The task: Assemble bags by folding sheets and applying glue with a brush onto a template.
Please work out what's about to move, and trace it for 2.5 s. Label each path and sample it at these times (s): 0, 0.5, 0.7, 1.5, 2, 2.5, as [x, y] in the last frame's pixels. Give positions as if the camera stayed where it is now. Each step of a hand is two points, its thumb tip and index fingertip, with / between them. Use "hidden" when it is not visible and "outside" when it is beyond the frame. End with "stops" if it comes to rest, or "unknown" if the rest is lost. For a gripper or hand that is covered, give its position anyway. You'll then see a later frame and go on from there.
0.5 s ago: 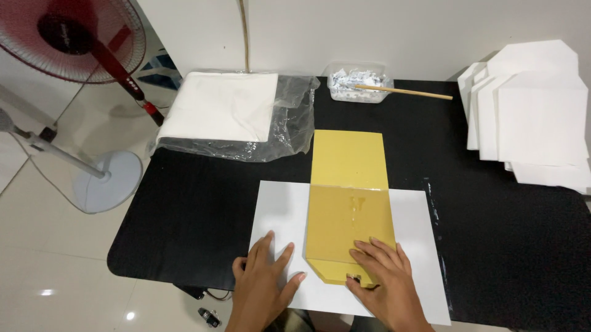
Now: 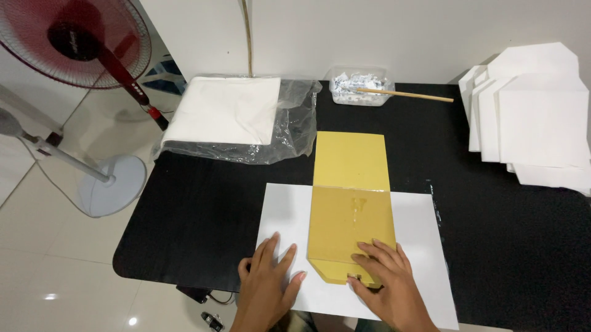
white paper sheet: [295, 236] [295, 236] [291, 240] [293, 243] [325, 242] [332, 242]
left hand: [301, 275]/[294, 248] [275, 266]/[267, 268] [261, 275]/[248, 315] [276, 242]/[274, 253] [344, 254]/[340, 262] [336, 250]/[323, 221]

